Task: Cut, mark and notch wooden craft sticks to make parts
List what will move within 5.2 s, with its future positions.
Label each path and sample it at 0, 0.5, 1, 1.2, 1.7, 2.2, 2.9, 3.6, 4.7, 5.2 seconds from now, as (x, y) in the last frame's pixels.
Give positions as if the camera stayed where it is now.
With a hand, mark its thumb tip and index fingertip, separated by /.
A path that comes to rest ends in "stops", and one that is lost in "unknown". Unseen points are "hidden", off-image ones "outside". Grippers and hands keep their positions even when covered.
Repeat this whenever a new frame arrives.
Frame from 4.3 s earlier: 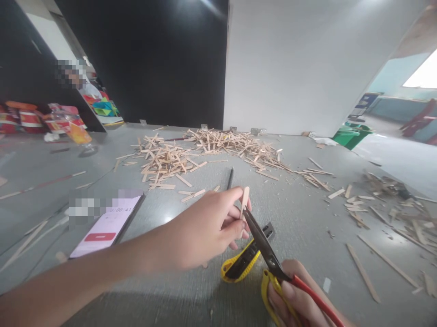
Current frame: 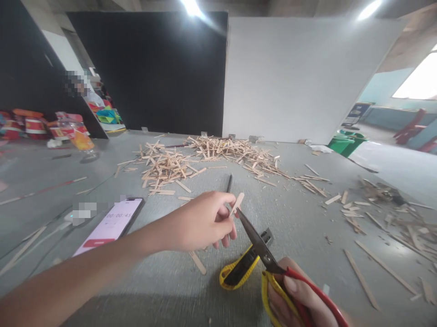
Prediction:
scissors with red and yellow handles: (272, 266) (272, 267) (270, 269) (269, 268) (272, 256) (272, 256) (274, 246) (283, 217) stops
yellow and black utility knife: (244, 263) (244, 263) (244, 263) (244, 263) (244, 263) (244, 263) (244, 263) (244, 263) (284, 202) (289, 203)
wooden craft stick: (236, 207) (236, 207) (234, 211) (233, 212) (225, 198) (217, 203) (255, 246) stops
wooden craft stick: hidden hidden hidden hidden (212, 234) (212, 234) (212, 234) (211, 216) (220, 217) (220, 217)
right hand: (284, 276)/(283, 293) (279, 275)/(288, 295) (273, 282)/(286, 306) (275, 287)/(281, 304) (271, 253)/(289, 303) (273, 255)/(290, 307) (268, 249)/(285, 292) (282, 239)/(263, 228) (298, 213)/(296, 216) (254, 247)/(231, 241)

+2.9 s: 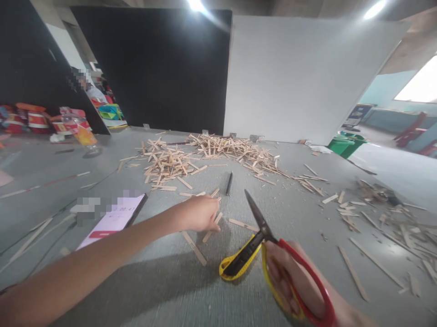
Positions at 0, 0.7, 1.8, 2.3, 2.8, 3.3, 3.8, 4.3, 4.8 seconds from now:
scissors with red and yellow handles: (270, 239) (277, 211) stops
yellow and black utility knife: (243, 255) (243, 255) (281, 200) (286, 199) stops
wooden craft stick: hidden hidden (211, 209) (212, 203) (245, 188) (253, 197) (242, 180) (230, 175) (236, 182)
wooden craft stick: (212, 227) (211, 211) (219, 213) (219, 213) (219, 213) (219, 213) (219, 213) (219, 213) (256, 188)
left hand: (219, 227)/(217, 219) (220, 215)/(219, 209) unknown
right hand: (265, 242)/(280, 282) (278, 234)/(261, 224) (294, 211)/(293, 214) (251, 241)/(229, 235) (232, 246)/(224, 245) (234, 243)/(230, 243) (302, 222)/(292, 224) (236, 236)/(234, 241) (270, 202)/(265, 211)

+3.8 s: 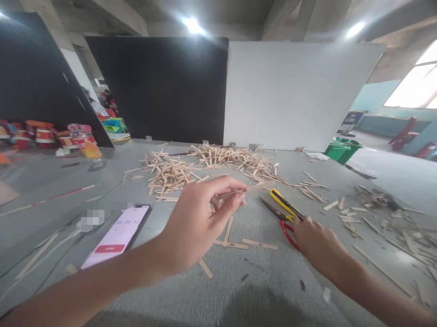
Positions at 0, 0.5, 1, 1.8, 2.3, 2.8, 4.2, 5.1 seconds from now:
wooden craft stick: (246, 190) (234, 185) (239, 191) (247, 204) (240, 203) (239, 202) (242, 208) (259, 212)
wooden craft stick: (231, 244) (231, 244) (259, 197) (268, 206) (262, 211) (260, 215) (261, 215) (263, 204)
left hand: (244, 195)/(248, 197) (236, 190)/(238, 192) (239, 192)/(242, 192) (250, 196)/(248, 212) (246, 194)/(243, 211) (247, 195)/(237, 219) (250, 211)/(247, 211) (263, 218)/(252, 238)
right hand: (306, 229)/(296, 232) (242, 246)/(241, 251) (274, 211)/(270, 220) (284, 205)/(279, 217) (294, 220)/(282, 214) (291, 226)/(278, 221) (279, 215)/(271, 224) (259, 225)/(262, 238)

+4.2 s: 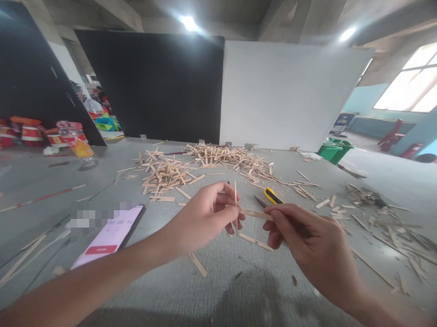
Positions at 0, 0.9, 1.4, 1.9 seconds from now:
scissors with red and yellow handles: (268, 209) (268, 209) (268, 209) (278, 220)
wooden craft stick: (236, 207) (253, 211) (242, 217) (233, 219)
wooden craft stick: (253, 213) (255, 203) (249, 211) (244, 214)
left hand: (243, 210)/(240, 210) (255, 217)/(245, 237) (252, 222)/(248, 217) (236, 235)/(247, 217)
right hand: (271, 213)/(264, 223) (252, 223)/(254, 236) (263, 233)/(272, 251) (297, 235)/(289, 237)

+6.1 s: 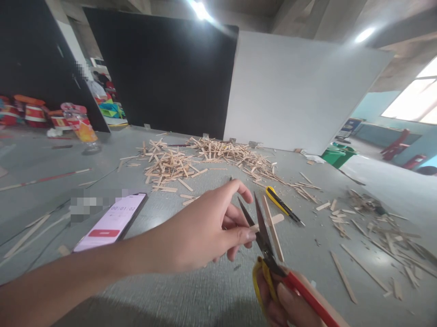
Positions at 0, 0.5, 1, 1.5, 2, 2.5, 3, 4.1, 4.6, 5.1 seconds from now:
wooden craft stick: hidden hidden (258, 239) (258, 239) (260, 238) (267, 234) hidden hidden hidden hidden
wooden craft stick: (263, 225) (260, 222) (233, 184) (237, 191) (243, 202) (245, 204) (251, 212) (254, 216) (256, 222) (256, 223)
wooden craft stick: (273, 228) (269, 224) (239, 180) (247, 186) (251, 196) (253, 197) (258, 205) (264, 214) (265, 221) (265, 227)
left hand: (262, 234)/(252, 212) (260, 231)/(253, 209) (243, 190)/(239, 161) (248, 199)/(241, 183) (254, 206)/(248, 195) (256, 207)/(251, 196) (262, 216)/(255, 202) (268, 223)/(262, 228) (277, 235)/(270, 247) (276, 232)/(263, 250)

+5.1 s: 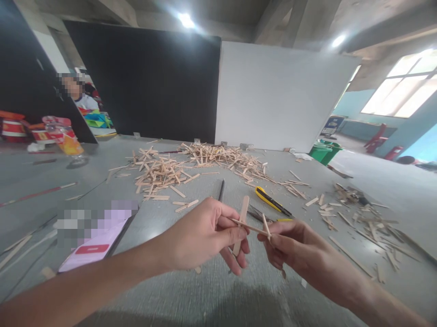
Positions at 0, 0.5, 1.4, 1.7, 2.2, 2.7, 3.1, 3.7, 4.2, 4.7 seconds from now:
wooden craft stick: (241, 224) (250, 233) (256, 236) (247, 256) (246, 257) (247, 263) (248, 258) (250, 267) (251, 265) (255, 240)
wooden craft stick: (250, 227) (257, 230) (259, 221) (263, 233) (265, 235) (267, 241) (266, 234) (268, 241) (267, 239) (262, 228)
left hand: (259, 231)/(249, 250) (262, 237)/(257, 211) (268, 239)/(264, 224) (262, 220)/(263, 252) (263, 223)/(273, 249) (270, 229)/(270, 258) (271, 224)/(261, 253) (273, 228)/(268, 253) (273, 230)/(269, 254) (268, 236)/(259, 220)
right hand: (271, 236)/(264, 247) (271, 236)/(265, 240) (274, 224)/(267, 226) (269, 234)/(265, 248) (280, 236)/(263, 224) (277, 244)/(264, 261) (279, 235)/(265, 222) (280, 240)/(278, 244) (268, 242)/(263, 241) (272, 231)/(267, 229)

